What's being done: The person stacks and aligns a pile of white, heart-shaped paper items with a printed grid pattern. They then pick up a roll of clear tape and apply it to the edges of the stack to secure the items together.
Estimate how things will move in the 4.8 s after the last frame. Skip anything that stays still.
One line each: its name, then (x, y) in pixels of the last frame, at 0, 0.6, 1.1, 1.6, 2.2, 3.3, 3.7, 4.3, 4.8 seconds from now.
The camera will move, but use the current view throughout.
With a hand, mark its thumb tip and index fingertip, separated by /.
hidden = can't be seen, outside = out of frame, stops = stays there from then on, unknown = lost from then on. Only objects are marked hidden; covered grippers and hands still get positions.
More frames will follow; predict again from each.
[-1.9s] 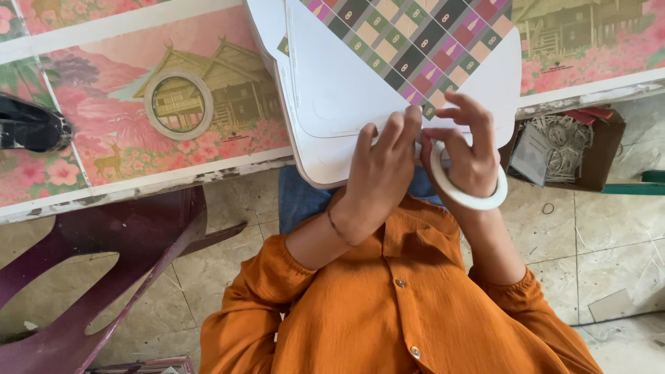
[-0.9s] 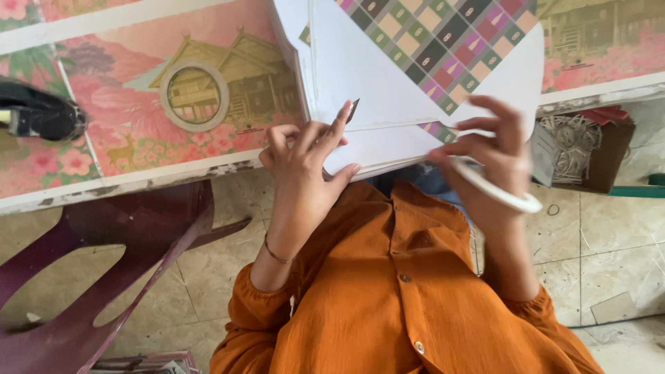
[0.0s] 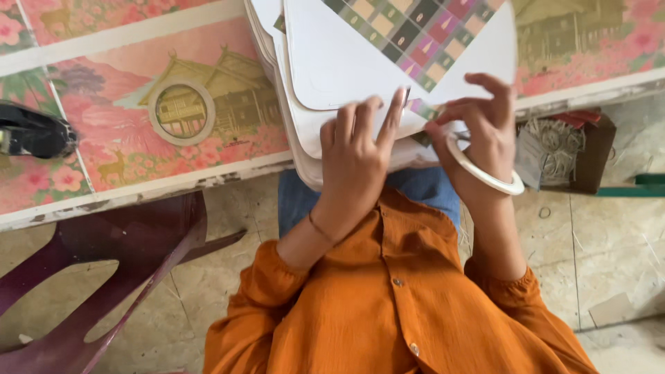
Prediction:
white tape roll: (485, 165) (475, 195) (403, 194) (483, 172) (497, 173) (404, 201) (481, 179) (478, 187) (460, 186)
small dark cutter blade: (406, 97) (413, 115) (306, 110) (325, 105) (416, 102) (328, 124) (334, 127) (324, 127) (324, 121)
pile of white paper sheets with grid print: (395, 73) (393, 79) (390, 79) (395, 78) (407, 66) (392, 94) stops
left hand: (379, 126)/(404, 100) (399, 147)/(409, 130) (334, 176)/(301, 114) (337, 175)/(320, 107) (397, 141)/(415, 111) (334, 181)/(326, 129) (338, 178)/(332, 129) (325, 168)/(322, 129) (345, 177)/(320, 125)
right hand: (431, 128)/(445, 127) (431, 154)/(439, 148) (344, 174)/(349, 173) (425, 151)/(438, 149) (436, 132)/(449, 133) (346, 178)/(352, 178) (419, 159)/(432, 155) (421, 173)/(445, 180) (406, 170)/(423, 175)

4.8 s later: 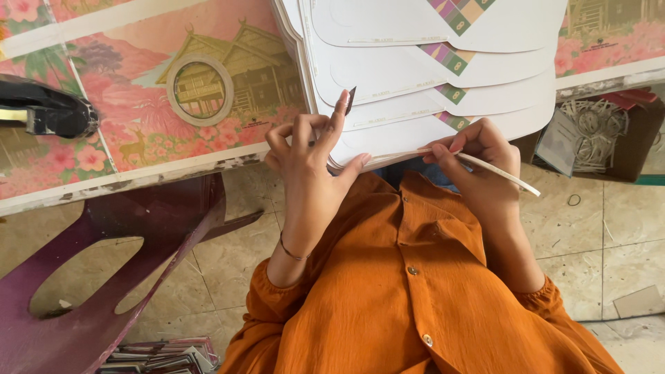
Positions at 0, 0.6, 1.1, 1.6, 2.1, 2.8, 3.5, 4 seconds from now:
white tape roll: (497, 172) (518, 168) (518, 164) (517, 143) (497, 178) (481, 177) (547, 167) (518, 148)
small dark cutter blade: (350, 100) (363, 107) (449, 92) (435, 107) (401, 101) (355, 94) (460, 78) (448, 102)
pile of white paper sheets with grid print: (431, 71) (434, 66) (429, 66) (428, 52) (427, 62) (428, 65) (439, 54) (432, 50)
left hand: (369, 161)/(347, 104) (365, 160)/(362, 110) (446, 144)/(448, 92) (417, 132)/(433, 109) (394, 125)/(412, 105) (361, 162)/(352, 102) (420, 113)/(452, 82) (434, 129)/(445, 109)
right hand: (437, 155)/(456, 160) (460, 130)/(467, 133) (461, 139)/(471, 140) (468, 110)/(472, 106) (443, 144)/(450, 130) (412, 151)/(420, 137) (479, 116)/(498, 116) (463, 110)/(468, 110)

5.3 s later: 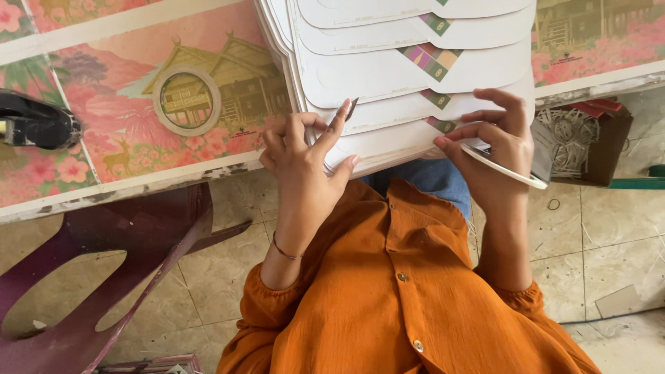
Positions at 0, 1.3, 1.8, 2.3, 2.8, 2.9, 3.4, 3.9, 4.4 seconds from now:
white tape roll: (503, 166) (479, 171) (431, 183) (525, 158) (526, 178) (536, 175) (491, 165) (443, 189) (503, 174)
small dark cutter blade: (351, 108) hidden (356, 109) (356, 109) (478, 108) (469, 109) (429, 117) (354, 105) (352, 114)
pile of white paper sheets with grid print: (410, 73) (410, 60) (414, 72) (413, 75) (416, 64) (421, 62) (410, 70) (410, 79) (410, 76)
left hand: (354, 169)/(350, 115) (419, 135)/(430, 114) (352, 170)/(354, 117) (362, 167)/(357, 113) (438, 150)/(466, 101) (396, 132)/(441, 90) (418, 143)/(424, 127) (347, 160)/(350, 108) (359, 174)/(352, 118)
right hand: (440, 142)/(452, 136) (438, 138)/(445, 138) (375, 172)/(378, 167) (456, 140)/(472, 139) (465, 134)/(480, 137) (472, 123)/(490, 125) (443, 130)/(447, 133) (385, 172)/(390, 168) (434, 150)/(445, 145)

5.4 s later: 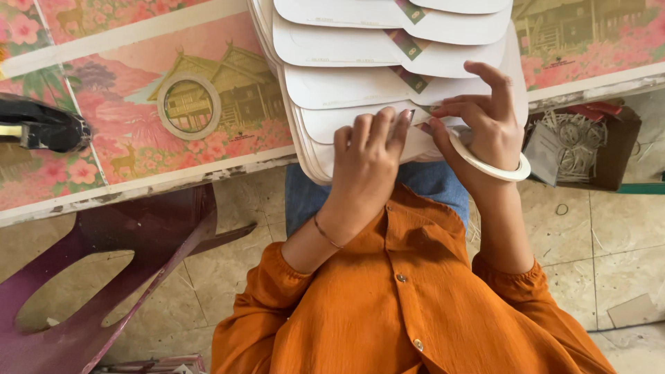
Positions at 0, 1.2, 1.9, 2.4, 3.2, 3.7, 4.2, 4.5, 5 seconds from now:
white tape roll: (489, 155) (501, 180) (513, 173) (477, 170) (424, 196) (501, 170) (502, 161) (486, 162) (450, 190)
small dark cutter blade: (412, 116) (348, 119) (423, 89) (424, 119) (347, 115) (373, 110) (418, 76) (420, 123) (352, 98)
pile of white paper sheets with grid print: (400, 73) (397, 88) (407, 79) (400, 84) (404, 87) (404, 86) (403, 77) (403, 84) (400, 91)
left hand: (386, 146)/(409, 117) (352, 178)/(346, 125) (383, 120)/(414, 91) (404, 148)/(422, 131) (352, 180)/(344, 120) (374, 164)/(370, 110) (377, 114)/(410, 84) (391, 153)/(415, 127) (339, 153)/(350, 117)
right hand: (435, 120)/(441, 123) (431, 154)/(441, 149) (450, 124)/(469, 128) (431, 133)/(438, 137) (369, 175)/(370, 164) (444, 146)/(453, 148) (446, 122)/(458, 123) (434, 127)/(441, 127) (394, 164)/(398, 156)

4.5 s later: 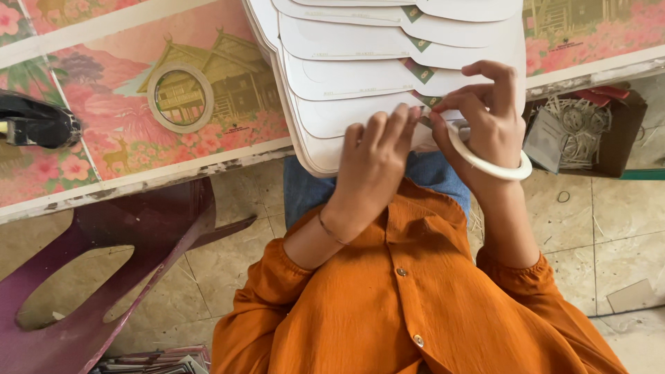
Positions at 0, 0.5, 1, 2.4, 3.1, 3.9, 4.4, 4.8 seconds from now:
white tape roll: (489, 152) (451, 182) (430, 182) (468, 174) (417, 185) (511, 177) (483, 161) (466, 185)
small dark cutter blade: (421, 112) (349, 86) (338, 104) hidden (333, 102) (434, 110) (412, 115) (400, 111)
left hand: (391, 144)/(415, 116) (336, 144)/(347, 106) (343, 167)/(334, 111) (407, 134)/(414, 122) (346, 170)/(331, 108) (403, 132)/(431, 101) (401, 137)/(411, 125) (379, 134)/(393, 120)
right hand: (435, 116)/(442, 116) (393, 155)/(398, 147) (371, 162)/(371, 155) (427, 133)/(432, 134) (356, 168)/(358, 161) (447, 127)/(465, 129) (430, 119)/(434, 120) (417, 147)/(422, 144)

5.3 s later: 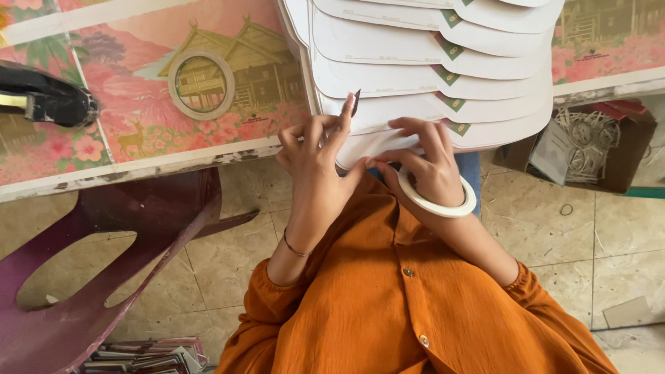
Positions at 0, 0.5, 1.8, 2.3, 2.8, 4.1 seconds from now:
white tape roll: (436, 189) (516, 168) (494, 184) (446, 185) (518, 165) (499, 172)
small dark cutter blade: (355, 103) (375, 98) (413, 97) (367, 101) (396, 100) (422, 107)
left hand: (366, 170)/(354, 104) (372, 164)/(375, 104) (384, 133)/(409, 108) (369, 169)/(364, 106) (387, 157)/(393, 105) (406, 128)/(419, 116)
right hand: (379, 167)/(381, 162) (459, 139)/(473, 136) (435, 152)/(442, 142) (387, 167)/(392, 165) (460, 138)/(474, 137) (456, 128)/(463, 127)

